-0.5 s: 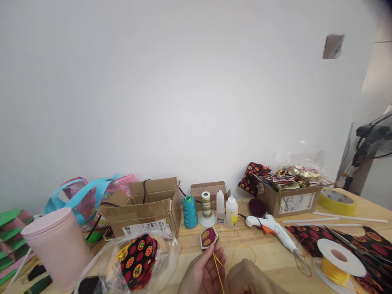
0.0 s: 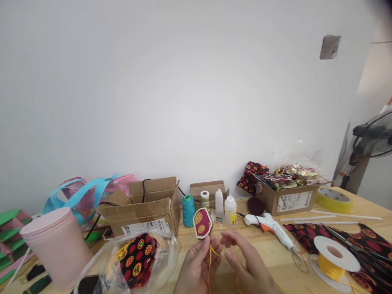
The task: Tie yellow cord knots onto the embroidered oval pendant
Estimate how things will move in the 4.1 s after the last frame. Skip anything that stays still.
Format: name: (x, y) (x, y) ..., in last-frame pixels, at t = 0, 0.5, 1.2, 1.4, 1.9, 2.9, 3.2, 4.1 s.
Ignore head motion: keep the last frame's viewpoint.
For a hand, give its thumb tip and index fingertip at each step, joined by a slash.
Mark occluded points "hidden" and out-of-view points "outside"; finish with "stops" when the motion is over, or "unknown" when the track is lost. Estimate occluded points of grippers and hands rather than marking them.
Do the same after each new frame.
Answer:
embroidered maroon oval pendant: (202, 223) (210, 236) (210, 236) (210, 236) (210, 237) (215, 241) (215, 241) (216, 237)
length of yellow cord: (211, 260) (218, 262) (219, 265) (221, 258) (218, 266) (224, 262) (223, 264) (221, 264)
left hand: (212, 238)/(213, 239) (219, 243)/(220, 244) (217, 247)/(218, 246) (217, 250)/(219, 248) (218, 253)/(218, 250) (227, 255)/(223, 259) (226, 253)/(222, 261) (224, 248)/(223, 261)
right hand: (228, 251)/(223, 238) (219, 271)/(222, 287) (222, 272)/(222, 281) (227, 253)/(223, 260) (226, 263)/(218, 266) (227, 253)/(224, 263) (230, 251)/(226, 261) (226, 248)/(224, 255)

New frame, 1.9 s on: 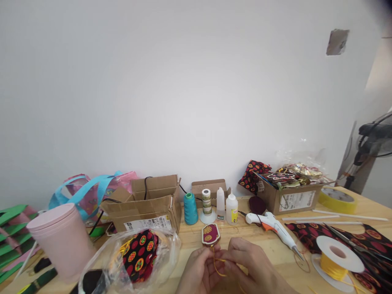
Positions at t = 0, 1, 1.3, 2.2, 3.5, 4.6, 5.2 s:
embroidered maroon oval pendant: (211, 234) (216, 239) (216, 238) (217, 235) (221, 234) (212, 237) (212, 234)
length of yellow cord: (219, 263) (225, 260) (224, 261) (222, 261) (227, 247) (212, 260) (220, 246)
left hand: (219, 250)/(219, 248) (228, 253)/(223, 257) (227, 250)/(222, 258) (225, 246)/(223, 258) (223, 250)/(220, 247) (212, 236)/(216, 236) (215, 238)/(222, 240)
right hand: (227, 261)/(219, 263) (228, 250)/(225, 260) (231, 249)/(227, 259) (227, 245)/(225, 252) (243, 224)/(245, 231) unknown

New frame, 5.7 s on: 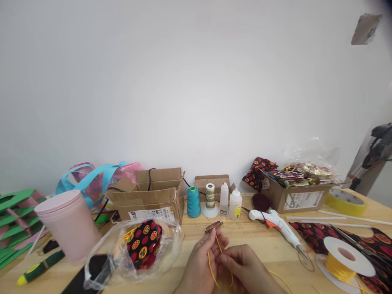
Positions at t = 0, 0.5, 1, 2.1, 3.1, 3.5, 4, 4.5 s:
embroidered maroon oval pendant: (214, 226) (214, 225) (211, 222) (213, 222) (219, 227) (220, 227) (222, 229) (224, 229)
length of yellow cord: (218, 253) (215, 255) (220, 260) (221, 273) (223, 245) (224, 242) (228, 241) (227, 243)
left hand: (216, 230)/(219, 230) (215, 230)/(217, 235) (212, 229)/(213, 229) (215, 232)/(217, 232) (226, 240)/(229, 242) (226, 240)/(224, 243) (225, 237)/(225, 243) (224, 236)/(225, 244)
right hand: (218, 253)/(219, 274) (217, 269)/(212, 260) (226, 278)/(227, 293) (238, 249)/(237, 268) (227, 243)/(223, 249) (229, 242)/(226, 247) (232, 235)/(233, 244) (230, 238)/(230, 249)

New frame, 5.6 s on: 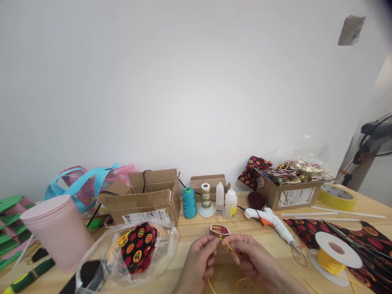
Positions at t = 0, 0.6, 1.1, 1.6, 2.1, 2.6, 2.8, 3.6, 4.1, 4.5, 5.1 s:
length of yellow cord: (227, 244) (224, 245) (223, 243) (219, 248) (221, 243) (223, 248) (224, 252) (226, 256) (224, 251) (226, 256) (223, 260)
left hand: (219, 238)/(219, 244) (221, 240)/(224, 243) (220, 238)/(221, 245) (222, 242)/(223, 244) (223, 241)/(222, 245) (224, 242)/(224, 244) (224, 242)/(224, 244) (221, 242)/(224, 242) (223, 245)/(220, 241) (224, 247)/(221, 242) (227, 251)/(221, 248)
right hand: (230, 244)/(223, 244) (223, 245)/(220, 244) (224, 242)/(220, 244) (229, 250)/(219, 251) (227, 247)/(220, 256) (225, 243)/(224, 250) (224, 243)/(227, 254) (224, 245)/(231, 265) (229, 239)/(232, 255) (233, 249)/(230, 258) (232, 232)/(230, 240)

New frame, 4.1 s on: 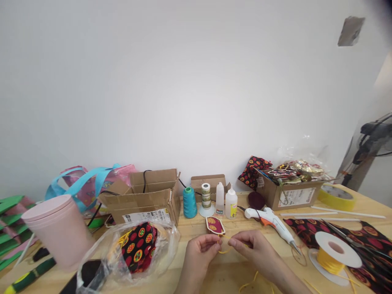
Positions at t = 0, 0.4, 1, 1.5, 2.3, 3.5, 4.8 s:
embroidered maroon oval pendant: (215, 225) (217, 229) (220, 230) (221, 232) (221, 232) (219, 231) (216, 226)
length of yellow cord: (225, 251) (226, 256) (223, 259) (223, 259) (233, 238) (234, 239) (219, 246)
left hand: (224, 245)/(220, 241) (224, 247)/(221, 242) (227, 251)/(221, 248) (231, 255)/(228, 248) (220, 240)/(223, 250) (228, 241)/(231, 252) (220, 236)/(220, 252)
right hand: (229, 239)/(232, 255) (233, 248)/(230, 257) (233, 232)/(230, 239) (233, 229)/(230, 236) (235, 232)/(236, 238) (234, 228)/(235, 237) (225, 249)/(222, 250)

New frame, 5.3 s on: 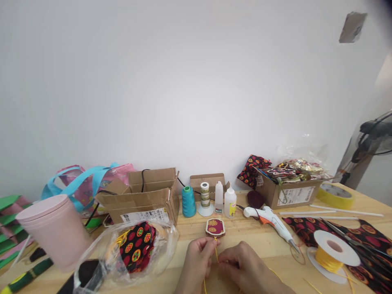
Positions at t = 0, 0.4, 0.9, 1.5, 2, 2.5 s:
embroidered maroon oval pendant: (215, 227) (216, 227) (218, 230) (221, 221) (217, 228) (217, 225)
length of yellow cord: (217, 254) (216, 253) (224, 254) (227, 254) (221, 247) (217, 244)
left hand: (219, 237)/(218, 248) (219, 237)/(220, 247) (223, 243)/(228, 254) (225, 246)/(228, 258) (221, 238)/(218, 248) (219, 237)/(216, 242)
right hand: (227, 266)/(232, 284) (223, 259)/(218, 270) (223, 231)/(230, 254) (227, 226)/(230, 247) (223, 245)/(229, 261) (219, 240)/(215, 245)

